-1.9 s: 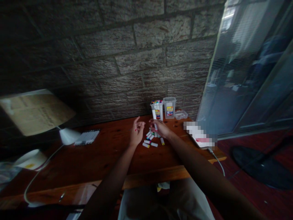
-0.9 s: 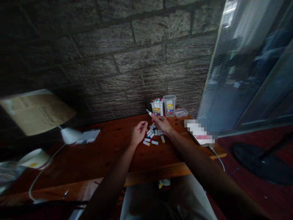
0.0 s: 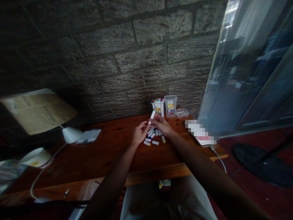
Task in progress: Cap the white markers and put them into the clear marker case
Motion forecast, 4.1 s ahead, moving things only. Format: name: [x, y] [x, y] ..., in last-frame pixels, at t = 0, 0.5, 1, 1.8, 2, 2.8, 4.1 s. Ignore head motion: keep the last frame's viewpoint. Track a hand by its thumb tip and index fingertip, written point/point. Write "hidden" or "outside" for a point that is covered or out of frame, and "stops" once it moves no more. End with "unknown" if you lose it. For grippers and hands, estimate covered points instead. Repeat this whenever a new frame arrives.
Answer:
white dual-tip marker: [152, 117] [152, 120] [153, 121] [156, 119] [157, 118] [159, 121] [156, 125]
left hand: [150, 125]/[149, 121] [150, 126]/[148, 123] [150, 126]/[149, 124] [150, 126]/[149, 123] [151, 126]/[151, 124] [149, 124]/[149, 123] [152, 128]/[152, 130]
right hand: [150, 120]/[152, 118] [150, 119]/[152, 120] [149, 121]/[150, 124] [151, 117]/[152, 122] [151, 116]/[151, 122] [151, 117]/[151, 122] [147, 122]/[145, 119]

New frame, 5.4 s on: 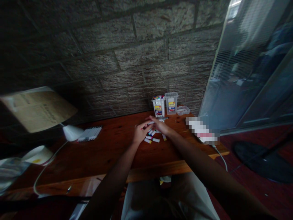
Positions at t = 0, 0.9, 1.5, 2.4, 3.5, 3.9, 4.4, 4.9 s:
white dual-tip marker: [157, 121] [157, 121] [157, 121] [151, 117] [152, 119] [153, 119] [156, 116] [155, 117]
left hand: [152, 125]/[152, 121] [151, 125]/[152, 122] [152, 125]/[152, 121] [149, 122]/[148, 119] [150, 124]/[149, 120] [151, 124]/[150, 121] [147, 121]/[148, 119] [152, 124]/[151, 126]
right hand: [149, 116]/[145, 119] [152, 120]/[148, 121] [151, 115]/[147, 119] [152, 115]/[151, 114] [151, 115]/[153, 120] [149, 118]/[150, 121] [152, 114]/[154, 118] [153, 113]/[155, 116]

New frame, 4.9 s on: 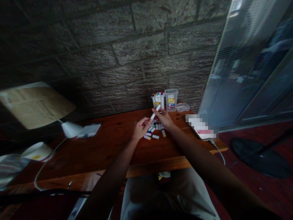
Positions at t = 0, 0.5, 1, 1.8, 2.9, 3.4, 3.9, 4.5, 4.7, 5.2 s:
white dual-tip marker: [155, 114] [152, 119] [151, 120] [149, 121] [146, 116] [142, 114] [138, 114] stops
left hand: [152, 121]/[151, 123] [157, 128]/[150, 115] [158, 133]/[150, 112] [158, 135]/[151, 113] [157, 128]/[148, 112] [141, 114]/[138, 108] [136, 112]/[138, 110] [143, 115]/[140, 114] [142, 116]/[141, 113] [141, 117]/[141, 113]
right hand: [153, 110]/[155, 113] [149, 116]/[149, 117] [148, 121]/[148, 122] [147, 120]/[146, 121] [146, 120]/[144, 120] [147, 120]/[145, 120] [149, 116]/[149, 115] [153, 110]/[153, 113] [154, 109]/[152, 112] [151, 113]/[149, 112]

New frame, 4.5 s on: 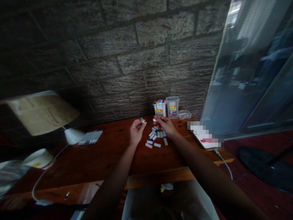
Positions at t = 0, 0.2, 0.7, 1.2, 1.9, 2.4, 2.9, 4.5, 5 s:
white dual-tip marker: [141, 122] [141, 122] [140, 122] [142, 123] [151, 115] [154, 117] [156, 119] [132, 123] [141, 124]
white marker cap with pink end: [155, 120] [154, 119] [152, 120] [148, 124] [157, 125] hidden hidden hidden hidden
white marker cap with pink end: [150, 142] [150, 142] [150, 142] [150, 142] [150, 142] [150, 142] [150, 142] [150, 142] [150, 129]
left hand: [145, 122]/[142, 121] [144, 124]/[143, 120] [143, 124]/[142, 120] [145, 125]/[146, 121] [145, 124]/[145, 120] [146, 124]/[146, 122] [146, 125]/[147, 123] [135, 123]/[135, 121] [144, 124]/[144, 123]
right hand: [154, 117]/[155, 120] [155, 116]/[154, 119] [153, 120]/[150, 120] [149, 124]/[148, 124] [154, 118]/[154, 119] [155, 117]/[151, 118] [155, 116]/[151, 120] [150, 139]/[147, 138] [150, 129]/[149, 127]

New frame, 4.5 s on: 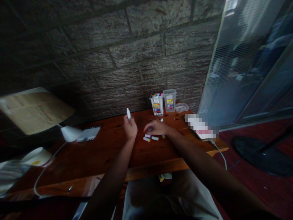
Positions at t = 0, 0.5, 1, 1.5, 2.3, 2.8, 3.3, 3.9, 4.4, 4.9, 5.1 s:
white dual-tip marker: [129, 118] [139, 119] [142, 121] [142, 121] [143, 122] [144, 119] [145, 119] [151, 117] [153, 117] stops
white marker cap with pink end: [147, 136] [148, 123] [152, 114] [152, 114] [150, 117] [154, 115] [155, 117] [157, 109] [159, 109] stops
left hand: [132, 118]/[133, 116] [142, 119]/[141, 118] [146, 121]/[146, 117] [146, 121]/[146, 117] [147, 122]/[148, 119] [146, 119]/[142, 114] [136, 115]/[137, 121] [150, 123]/[149, 124] [150, 123]/[149, 126] stops
right hand: [147, 133]/[145, 133] [147, 123]/[146, 121] [152, 113]/[151, 113] [151, 115]/[151, 111] [148, 119]/[147, 118] [149, 116]/[149, 115] [149, 116]/[150, 116] [152, 112]/[158, 107] [153, 113]/[159, 105] stops

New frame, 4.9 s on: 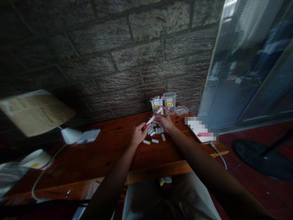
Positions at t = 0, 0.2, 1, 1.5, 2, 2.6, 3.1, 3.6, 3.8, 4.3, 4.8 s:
white dual-tip marker: [153, 118] [153, 118] [154, 116] [162, 118] [164, 120] [163, 122] [159, 120] [157, 118] [156, 117] [158, 118] [157, 120]
white marker cap with pink end: hidden hidden [150, 123] [160, 128] [159, 129] [159, 130] [154, 126] [151, 124] [151, 123] [152, 123] [150, 126]
white marker cap with pink end: [159, 111] [159, 110] [160, 108] [163, 109] [168, 111] [167, 113] [165, 114] [163, 111] [162, 110] [164, 112] [166, 113]
right hand: [154, 114]/[159, 108] [154, 114]/[160, 106] [154, 113]/[160, 103] [166, 104]/[161, 107] [173, 102]/[168, 116] [167, 105]/[165, 114] [166, 103]/[166, 113] [162, 106]/[156, 112] [157, 108]/[157, 114] [160, 107]/[159, 114] [161, 107]/[160, 115]

